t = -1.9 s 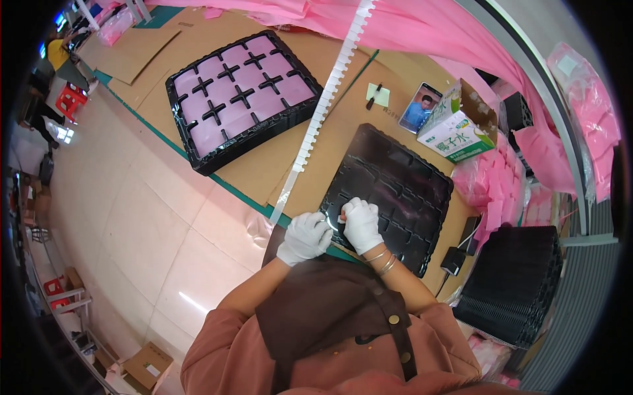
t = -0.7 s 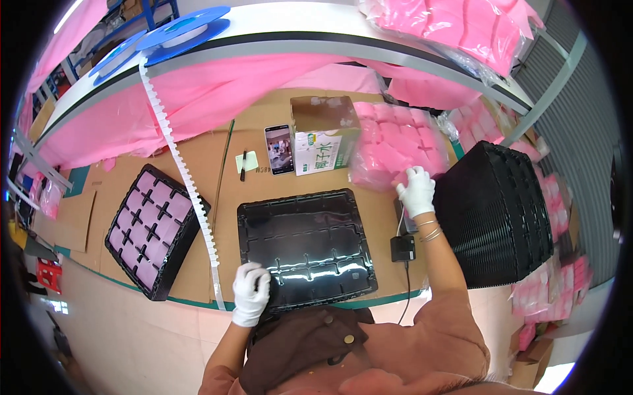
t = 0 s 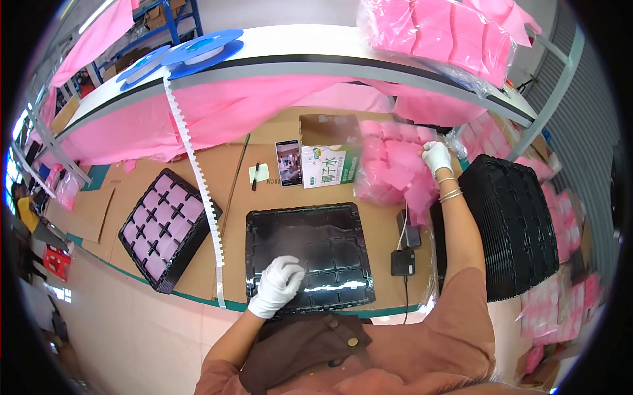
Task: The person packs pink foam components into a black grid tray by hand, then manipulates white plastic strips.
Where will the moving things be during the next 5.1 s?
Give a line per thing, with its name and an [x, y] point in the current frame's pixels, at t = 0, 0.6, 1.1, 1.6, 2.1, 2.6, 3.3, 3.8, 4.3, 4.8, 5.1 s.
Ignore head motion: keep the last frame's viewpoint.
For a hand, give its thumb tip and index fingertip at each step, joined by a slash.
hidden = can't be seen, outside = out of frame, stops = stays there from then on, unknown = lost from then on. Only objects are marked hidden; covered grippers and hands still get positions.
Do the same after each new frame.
pink foam grid sheet: [410, 176] [364, 216] [281, 259] [273, 260] [302, 260] stops
left hand: [302, 273]/[301, 270] [328, 256]/[338, 247] [257, 241]/[262, 243] [258, 241]/[260, 245] [265, 240]/[259, 242] [267, 237]/[257, 236] [265, 235]/[258, 237] [281, 246]/[273, 229] [270, 247]/[266, 230] [275, 287]/[267, 274] [264, 298]/[254, 272]
right hand: [421, 156]/[423, 154] [333, 275]/[332, 256] [329, 235]/[337, 225] [262, 262]/[270, 251] [348, 244]/[345, 243] [352, 250]/[360, 243] [358, 247]/[364, 243] [349, 228]/[353, 224] [353, 219]/[350, 217] [346, 275]/[349, 262] [359, 292]/[350, 263]

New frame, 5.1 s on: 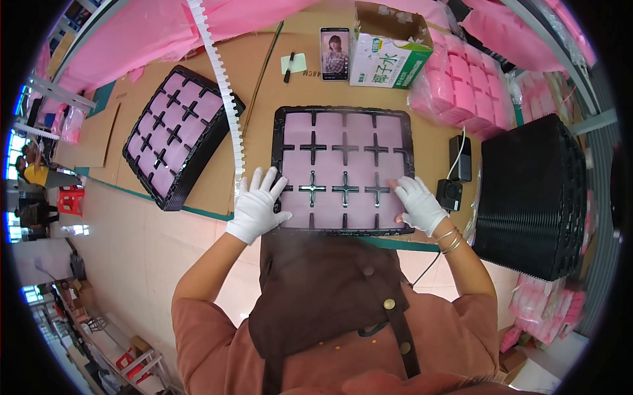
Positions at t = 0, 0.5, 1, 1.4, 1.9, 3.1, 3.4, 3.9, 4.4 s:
black plastic grid tray: [344, 169] [340, 175] [152, 166] [168, 135] stops
pink foam grid sheet: [344, 169] [344, 171] [158, 160] [170, 134] stops
black plastic grid tray: hidden hidden hidden hidden [567, 195] [578, 220] [546, 234] [493, 229] [336, 157]
left hand: [290, 213]/[281, 182] [286, 209]/[277, 203] [152, 239]/[137, 224] [159, 184]/[155, 179] [151, 182]/[144, 187] [422, 183]/[427, 164] [476, 188]/[478, 160] [397, 216]/[401, 196] [283, 208]/[272, 189]
right hand: [397, 217]/[393, 182] [420, 172]/[425, 169] [574, 270]/[580, 275] [578, 261]/[571, 246] [578, 263]/[571, 249] [570, 271]/[570, 273] [540, 316]/[545, 306] [520, 317]/[549, 277] [409, 155]/[418, 149]

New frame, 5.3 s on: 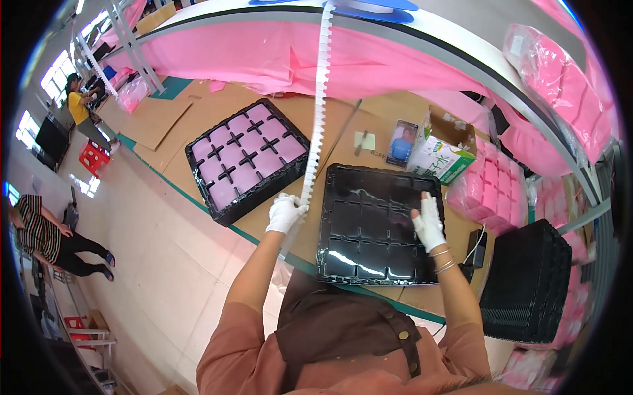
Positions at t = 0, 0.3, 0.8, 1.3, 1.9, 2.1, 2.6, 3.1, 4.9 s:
white notched plastic strip: [319, 123] [307, 123] [299, 123] [301, 122] [303, 121] [288, 130] [298, 127] [309, 121] [317, 112]
left hand: [304, 207]/[294, 206] [305, 207]/[308, 208] [312, 209]/[314, 211] [310, 212]/[309, 209] [328, 212]/[332, 214] [312, 207]/[315, 209] [326, 220]/[328, 219] [337, 205]/[340, 208] [343, 210]/[341, 214]
right hand: [408, 216]/[420, 196] [322, 229]/[325, 221] [324, 230]/[328, 229] [353, 183]/[357, 177] [336, 229]/[340, 228] [341, 246]/[344, 242] [332, 232]/[336, 228] [372, 217]/[376, 216] [426, 189]/[431, 192]

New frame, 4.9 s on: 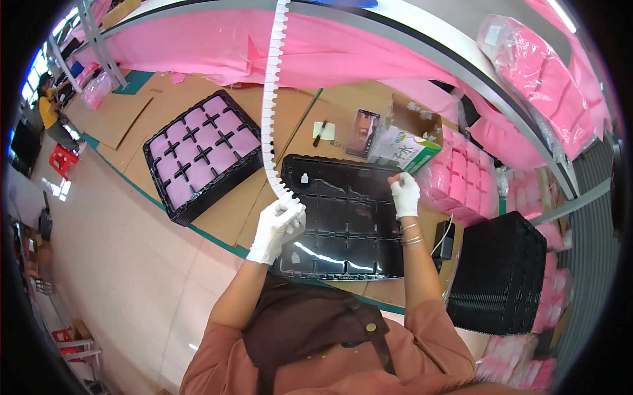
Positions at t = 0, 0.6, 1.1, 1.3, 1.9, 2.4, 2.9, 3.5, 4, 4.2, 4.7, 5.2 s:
white notched plastic strip: [270, 104] [274, 118] [248, 115] [264, 114] [285, 118] [251, 123] [261, 131] [263, 134] [270, 123] [275, 111] [276, 113] [273, 137]
left hand: [301, 205]/[299, 209] [310, 211]/[310, 215] [282, 202]/[281, 204] [286, 206]/[282, 210] [315, 212]/[316, 214] [264, 201]/[268, 203] [270, 215]/[273, 216] [267, 215]/[269, 217] [271, 219]/[273, 225] [268, 226]/[270, 230] [266, 223]/[269, 226] [263, 226]/[266, 227]
right hand: [391, 181]/[396, 184] [317, 224]/[327, 223] [400, 183]/[404, 185] [392, 184]/[401, 175] [319, 223]/[320, 221] [396, 252]/[398, 249] [398, 262]/[399, 252] [397, 258]/[399, 256] [336, 186]/[330, 182] [324, 177]/[320, 177] [319, 177]/[319, 177] [315, 250]/[312, 250]

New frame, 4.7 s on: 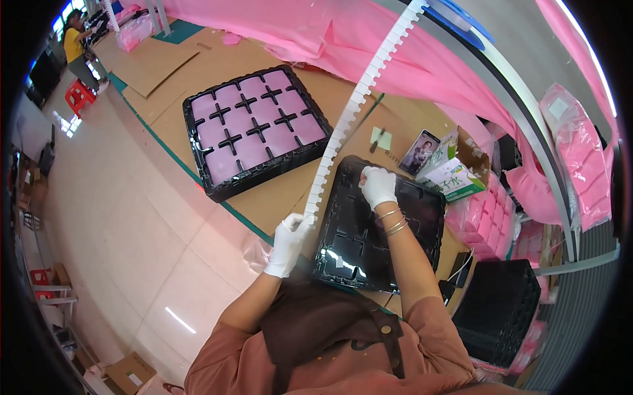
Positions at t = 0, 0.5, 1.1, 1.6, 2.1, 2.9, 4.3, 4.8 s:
pink foam grid sheet: hidden hidden hidden hidden [490, 206] [505, 217] [373, 210] [387, 229]
white notched plastic strip: [350, 111] [340, 136] [343, 146] [355, 114] stops
left hand: [312, 220]/[312, 223] [309, 223]/[310, 224] [310, 229]/[310, 229] [307, 214]/[294, 200] [316, 239]/[306, 216] [470, 203]/[468, 218] [332, 219]/[325, 210] [339, 233]/[329, 219]
right hand: [364, 182]/[365, 183] [351, 255]/[348, 254] [344, 260]/[344, 259] [482, 162]/[481, 160] [470, 213]/[470, 211] [497, 222]/[498, 219] [405, 214]/[414, 216] [424, 240]/[424, 245]

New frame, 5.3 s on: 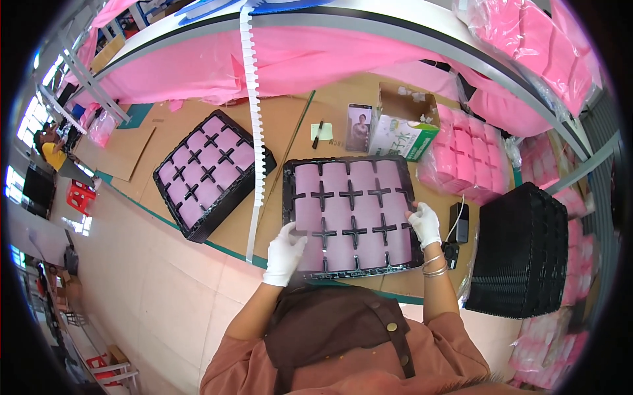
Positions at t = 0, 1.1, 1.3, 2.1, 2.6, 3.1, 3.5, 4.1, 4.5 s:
black plastic grid tray: [351, 217] [351, 217] [351, 217] [351, 217] [351, 217] [351, 217] [351, 217] [354, 213] [241, 199]
pink foam grid sheet: [353, 215] [353, 216] [352, 216] [353, 216] [353, 216] [353, 216] [353, 216] [355, 213] [238, 201]
left hand: [305, 239]/[294, 225] [345, 189]/[334, 172] [319, 180]/[308, 170] [324, 199]/[313, 182] [307, 205]/[300, 186] [316, 244]/[311, 227] [307, 258]/[298, 230] [296, 252]/[284, 236] [209, 273]/[193, 259]
right hand: [407, 213]/[415, 205] [401, 158]/[396, 156] [404, 163]/[397, 157] [392, 168]/[385, 163] [400, 173]/[397, 170] [393, 228]/[397, 220] [403, 253]/[402, 224] [435, 220]/[432, 224] [364, 207]/[349, 194]

